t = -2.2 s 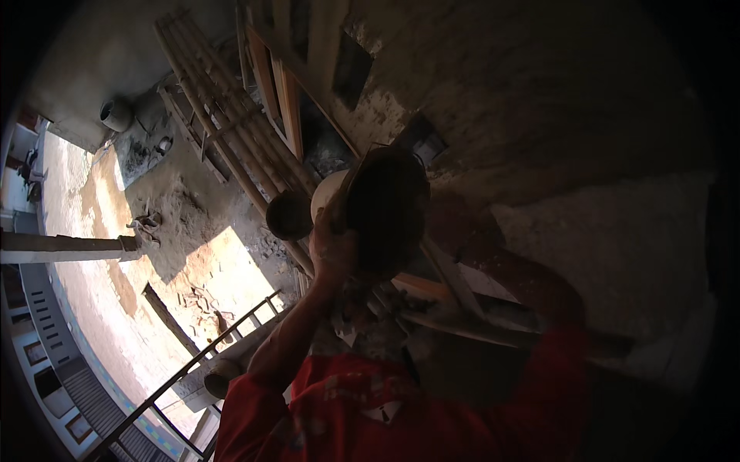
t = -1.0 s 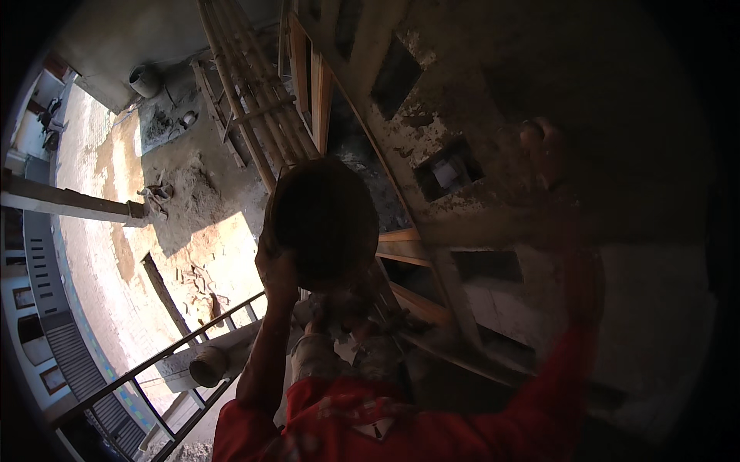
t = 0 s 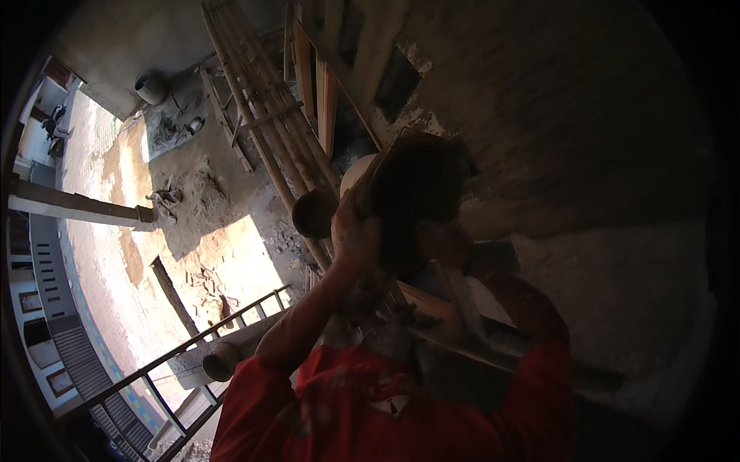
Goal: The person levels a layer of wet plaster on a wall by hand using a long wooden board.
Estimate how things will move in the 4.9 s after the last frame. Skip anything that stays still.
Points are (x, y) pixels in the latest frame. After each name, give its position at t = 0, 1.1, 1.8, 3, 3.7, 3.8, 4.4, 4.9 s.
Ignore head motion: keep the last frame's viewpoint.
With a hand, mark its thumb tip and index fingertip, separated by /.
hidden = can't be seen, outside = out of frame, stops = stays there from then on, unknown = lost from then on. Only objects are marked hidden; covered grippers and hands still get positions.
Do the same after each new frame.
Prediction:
plaster bucket with pale sides: (404, 199) (335, 204) (417, 200) (363, 207) (452, 220) (467, 220) (482, 213) (452, 212)
pointed metal trowel: hidden (565, 82) hidden (497, 153) (488, 189) (486, 194) (477, 223) (544, 207)
left hand: (369, 219)/(362, 181) (299, 232)/(287, 200) (391, 226)/(395, 177) (324, 239)/(311, 193) (415, 242)/(417, 195) (432, 245)/(439, 196) (435, 231)/(430, 186) (411, 230)/(403, 182)
right hand: (424, 245)/(419, 235) (567, 119)/(567, 113) (462, 229)/(459, 218) (556, 200)/(556, 183) (501, 238)/(501, 222) (496, 245)/(496, 230) (511, 265)/(509, 241) (609, 268)/(611, 241)

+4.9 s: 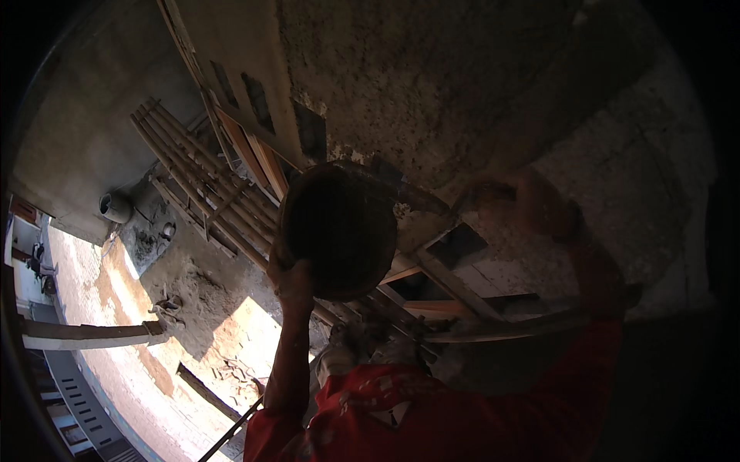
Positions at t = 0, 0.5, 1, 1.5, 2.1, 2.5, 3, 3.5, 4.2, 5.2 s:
plaster bucket with pale sides: (338, 231) (354, 234) (382, 229) (380, 217) (352, 215) (284, 234) (298, 238) (336, 220) (328, 224) (348, 249)
pointed metal trowel: (399, 191) (421, 195) (411, 218) (404, 204) (357, 222) (311, 203) (429, 55) (347, 259) hidden hidden
left hand: (310, 258)/(294, 227) (325, 262)/(309, 225) (349, 259)/(337, 219) (357, 253)/(342, 205) (318, 249)/(297, 210) (264, 262)/(235, 228) (273, 275)/(247, 243) (314, 270)/(284, 241) (303, 274)/(277, 242) (318, 287)/(298, 254)
right hand: (496, 204)/(491, 179) (498, 213)/(490, 189) (434, 245)/(424, 225) (433, 234)/(421, 217) (410, 233)/(399, 211) (430, 204)/(410, 165) (488, 98)/(493, 74) (383, 276)/(368, 263) (368, 280)/(347, 260) (401, 252)/(388, 232)

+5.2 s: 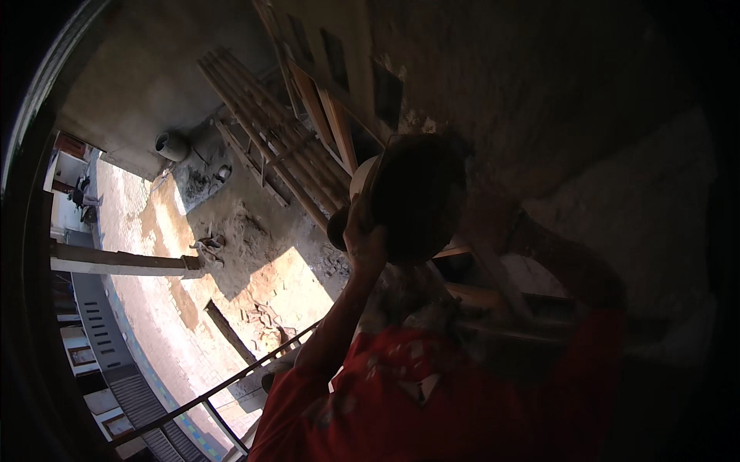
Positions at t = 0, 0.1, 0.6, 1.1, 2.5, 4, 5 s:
plaster bucket with pale sides: (412, 196) (402, 196) (409, 189) (410, 174) (423, 184) (426, 190) (409, 192)
pointed metal trowel: hidden hidden hidden (422, 178) (444, 189) (423, 217) (624, 88)
left hand: (376, 229)/(362, 194) (375, 229)/(361, 193) (387, 225)/(376, 183) (373, 207)/(352, 176) (388, 223)/(372, 191) (390, 218)/(373, 183) (368, 223)/(352, 189)
right hand: (461, 211)/(452, 189) (454, 201)/(447, 178) (447, 227)/(442, 222) (468, 212)/(458, 195) (481, 224)/(473, 221) (449, 233)/(442, 217) (656, 117)/(659, 100)

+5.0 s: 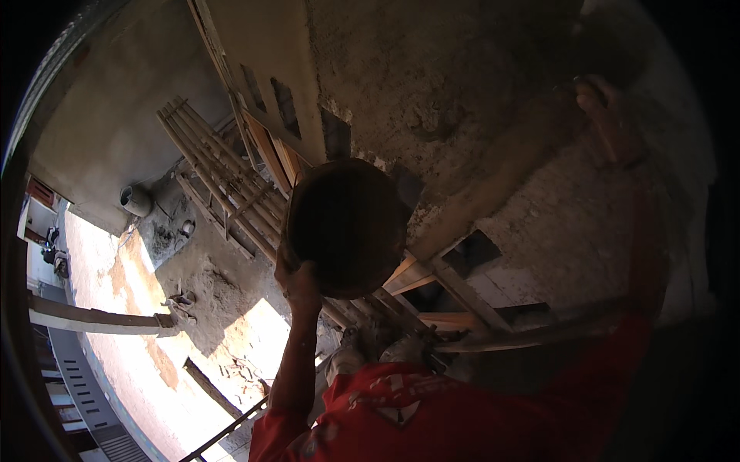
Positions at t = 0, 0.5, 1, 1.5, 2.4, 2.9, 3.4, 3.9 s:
plaster bucket with pale sides: (346, 229) (364, 238) (349, 224) (343, 227) (356, 235) (359, 234) (360, 231) (356, 222)
pointed metal trowel: (538, 83) (392, 265) hidden hidden hidden hidden hidden hidden
left hand: (312, 263)/(294, 233) (339, 274)/(321, 249) (332, 279)/(308, 254) (310, 259)/(295, 227) (329, 269)/(310, 242) (335, 271)/(313, 241) (331, 270)/(311, 239) (337, 267)/(326, 231)
right hand: (572, 100)/(577, 83) (436, 270)/(430, 269) (348, 254)/(346, 254) (406, 251)/(392, 233) (397, 256)/(388, 241) (392, 250)/(381, 227) (393, 253)/(378, 232) (400, 229)/(393, 205)

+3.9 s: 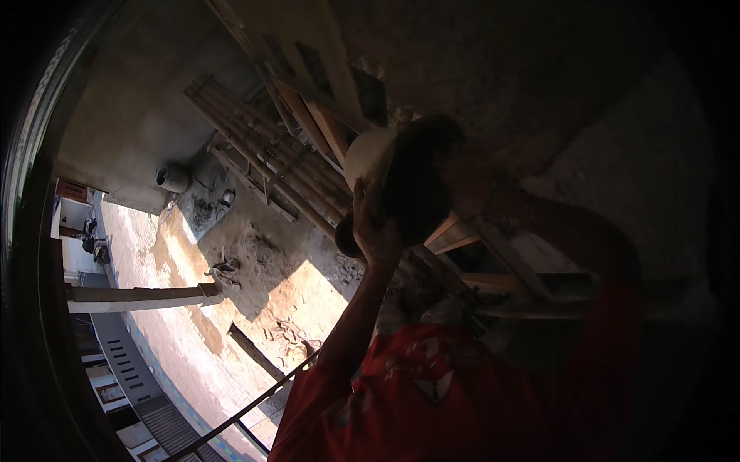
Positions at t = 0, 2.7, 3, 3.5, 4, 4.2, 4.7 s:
plaster bucket with pale sides: (405, 173) (381, 183) (382, 179) (394, 186) (399, 187) (388, 194) (386, 192)
left hand: (384, 220)/(372, 182) (370, 240)/(344, 214) (353, 234)/(329, 210) (361, 229)/(336, 192) (365, 227)/(342, 195) (359, 233)/(335, 201) (365, 230)/(344, 196)
right hand: (451, 182)/(443, 157) (399, 222)/(394, 221) (400, 223)/(384, 208) (446, 212)/(423, 177) (440, 215)/(414, 197) (445, 225)/(428, 191) (438, 192)/(427, 171)

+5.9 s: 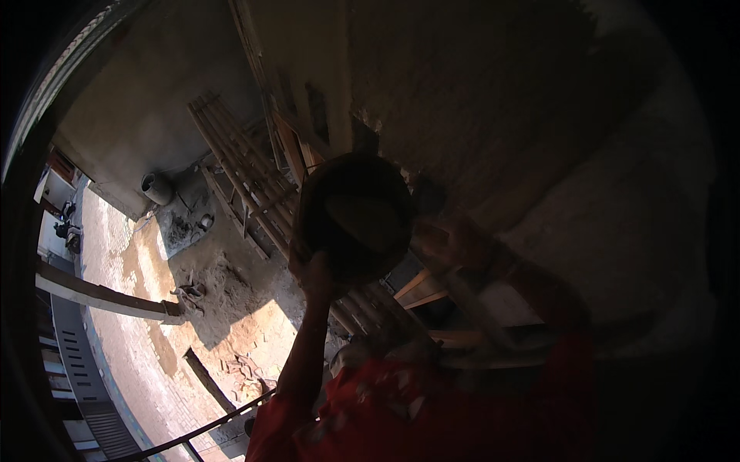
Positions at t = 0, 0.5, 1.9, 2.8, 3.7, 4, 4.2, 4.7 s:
plaster bucket with pale sides: (353, 219) (332, 242) (343, 228) (344, 203) (336, 204) (347, 211) (337, 219) (294, 275)
pointed metal trowel: (368, 223) (349, 157) (390, 233) hidden hidden (368, 254) (350, 243) (325, 221)
left hand: (324, 251)/(304, 229) (305, 274)/(287, 253) (328, 269)/(309, 241) (321, 254)/(310, 228) (318, 251)/(297, 222) (323, 245)/(300, 227) (316, 248)/(296, 236) (280, 300)/(262, 290)
right hand: (428, 250)/(421, 224) (445, 164)/(429, 130) (412, 242)/(395, 220) (393, 219)/(386, 204) (398, 228)/(388, 215) (387, 266)/(380, 256) (391, 260)/(386, 248) (430, 214)/(411, 194)

